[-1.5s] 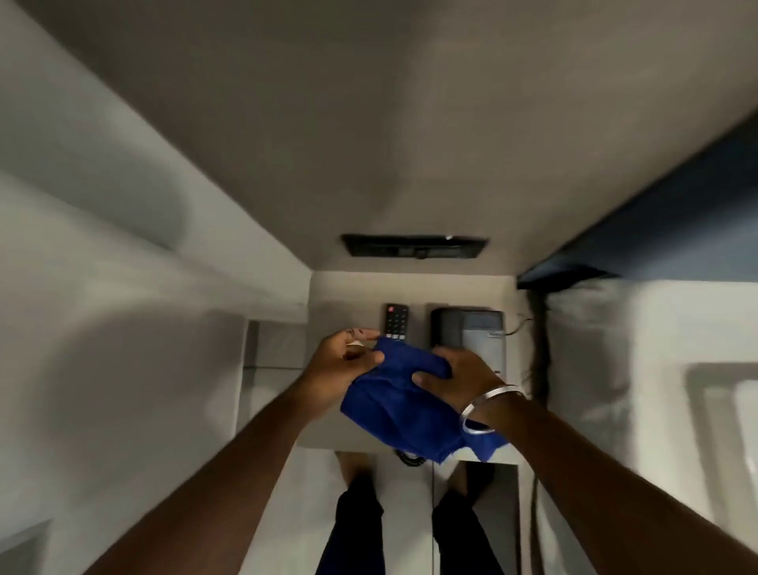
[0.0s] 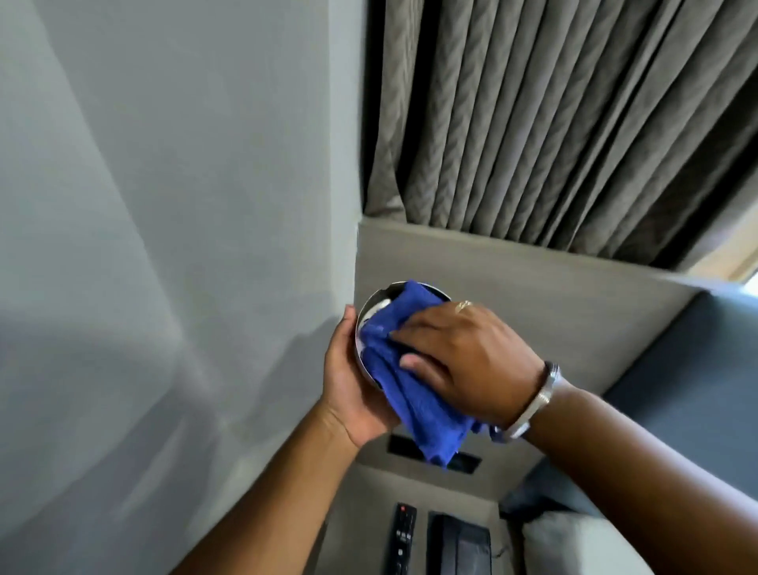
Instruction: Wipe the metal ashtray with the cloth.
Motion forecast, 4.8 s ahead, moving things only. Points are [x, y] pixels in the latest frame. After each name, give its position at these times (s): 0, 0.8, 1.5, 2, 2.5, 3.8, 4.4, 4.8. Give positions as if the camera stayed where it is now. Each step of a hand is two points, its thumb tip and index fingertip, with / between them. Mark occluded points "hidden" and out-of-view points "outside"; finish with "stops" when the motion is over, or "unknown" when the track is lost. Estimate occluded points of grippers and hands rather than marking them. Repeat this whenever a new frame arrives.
blue cloth: [409, 373] [400, 372] [372, 461] [363, 376] [317, 388] [332, 535] [282, 343] [362, 489]
round metal ashtray: [397, 326] [380, 333] [319, 305] [316, 298] [234, 286] [231, 382] [215, 399] [252, 374]
left hand: [370, 308]/[430, 318] [339, 308]/[399, 288] [272, 286]/[350, 263] [289, 291]/[320, 242] [230, 300]/[205, 239] [185, 355]/[230, 332] [186, 350]/[241, 253] [241, 355]/[274, 299]
right hand: [409, 355]/[400, 331] [387, 435]/[357, 289] [347, 399]/[292, 350] [343, 330]/[334, 311] [321, 276]/[294, 276] [220, 450]/[244, 471] [318, 340]/[309, 345] [281, 432]/[305, 423]

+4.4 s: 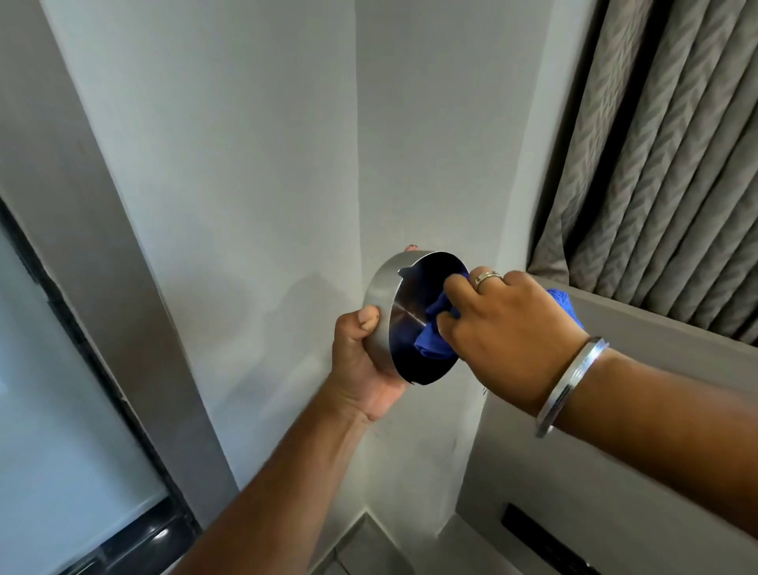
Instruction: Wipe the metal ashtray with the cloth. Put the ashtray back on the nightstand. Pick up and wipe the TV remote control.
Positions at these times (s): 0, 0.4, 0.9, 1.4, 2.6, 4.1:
blue cloth: [441, 332] [469, 450] [435, 324] [477, 392] outside outside
round metal ashtray: [417, 318] [431, 318] [350, 303] [363, 312] [459, 554] outside
left hand: [397, 308]/[432, 270] [420, 322]/[440, 308] [314, 294]/[355, 282] [332, 295]/[394, 283] [440, 555]/[440, 559] outside
right hand: [464, 335]/[457, 342] [425, 387]/[442, 389] [469, 271]/[450, 248] [511, 347]/[491, 331] outside outside

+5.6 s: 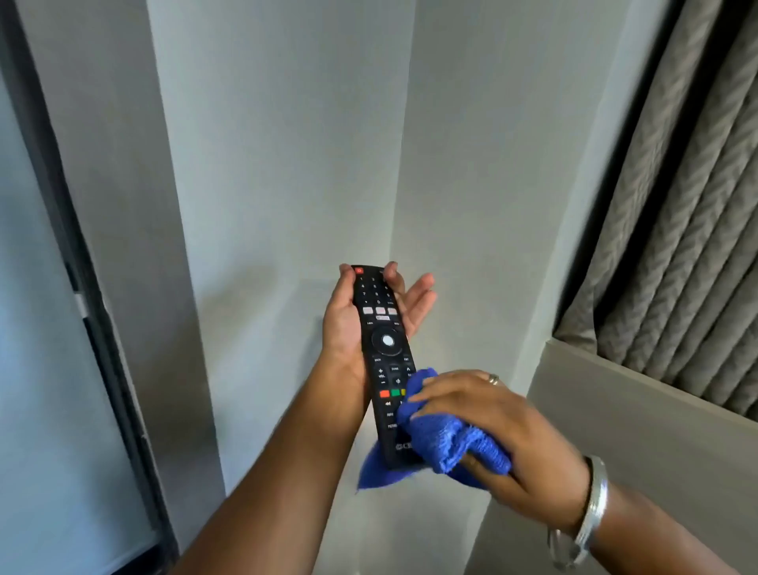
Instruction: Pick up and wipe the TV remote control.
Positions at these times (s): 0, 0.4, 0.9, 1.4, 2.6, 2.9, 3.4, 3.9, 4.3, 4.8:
blue cloth: [441, 436] [474, 396] [488, 414] [452, 394] [471, 458] [463, 496] [473, 502] [461, 513] [478, 497] [472, 469]
black TV remote control: [388, 362] [422, 393] [417, 374] [419, 383] [426, 427] [420, 425] [411, 428] [421, 441] [423, 454] [426, 465]
left hand: [358, 255]/[409, 267] [403, 274]/[457, 285] [384, 264]/[434, 272] [374, 279]/[422, 289] [393, 317]/[437, 329] [383, 317]/[431, 326] [377, 321]/[424, 330] [382, 332]/[428, 339] [388, 336]/[437, 343] [394, 345]/[442, 360]
right hand: [451, 408]/[425, 396] [469, 358]/[448, 314] [469, 376]/[444, 355] [478, 428]/[440, 377] [493, 480]/[451, 452] [483, 509]/[437, 480] [486, 515]/[439, 477] [472, 525]/[424, 474] [484, 500]/[434, 445] [503, 496]/[460, 469]

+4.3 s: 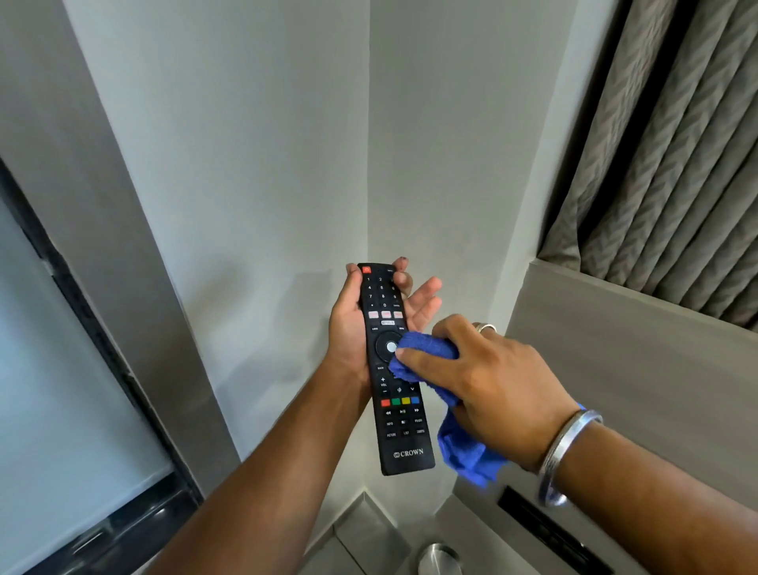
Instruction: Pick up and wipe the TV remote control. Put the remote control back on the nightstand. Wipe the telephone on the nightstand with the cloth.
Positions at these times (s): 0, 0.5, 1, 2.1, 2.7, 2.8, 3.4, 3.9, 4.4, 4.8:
blue cloth: [450, 403] [445, 380] [445, 348] outside outside outside outside outside outside outside
black TV remote control: [393, 366] [397, 377] [439, 363] outside outside stops
left hand: [359, 259]/[411, 263] [368, 269]/[416, 281] [410, 265]/[450, 276] outside outside outside outside outside stops
right hand: [457, 406]/[408, 360] [474, 400]/[434, 380] [440, 355]/[425, 326] outside outside outside outside outside outside outside

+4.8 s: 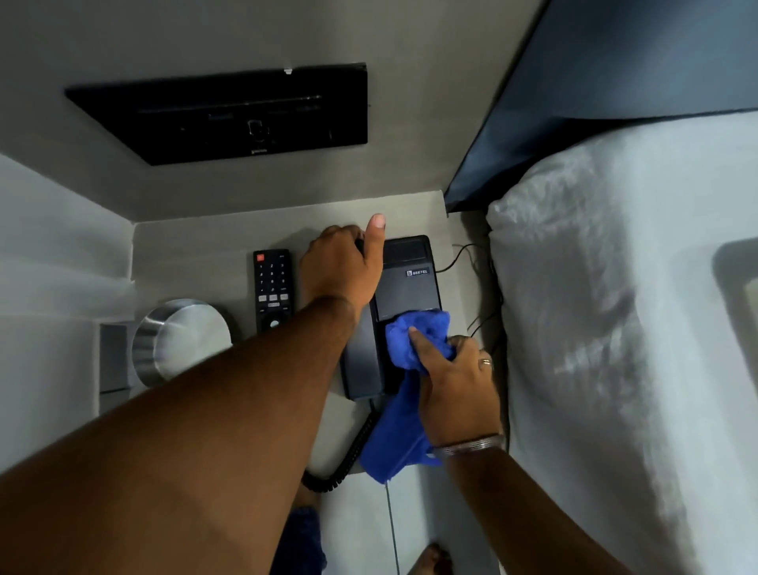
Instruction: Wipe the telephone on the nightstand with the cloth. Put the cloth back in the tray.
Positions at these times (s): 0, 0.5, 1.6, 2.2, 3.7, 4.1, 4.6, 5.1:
blue cloth: [409, 379] [423, 367] [387, 412] [410, 417] [364, 287] [470, 295] hidden outside
left hand: [373, 212]/[362, 262] [375, 215]/[362, 265] [376, 216]/[362, 264] [373, 217]/[364, 265] [357, 348]/[327, 309] [360, 240]/[322, 213] unknown
right hand: [419, 373]/[420, 332] [443, 342]/[435, 308] [393, 426]/[404, 369] [422, 424]/[426, 371] [352, 261]/[338, 233] [498, 226]/[487, 218] unknown

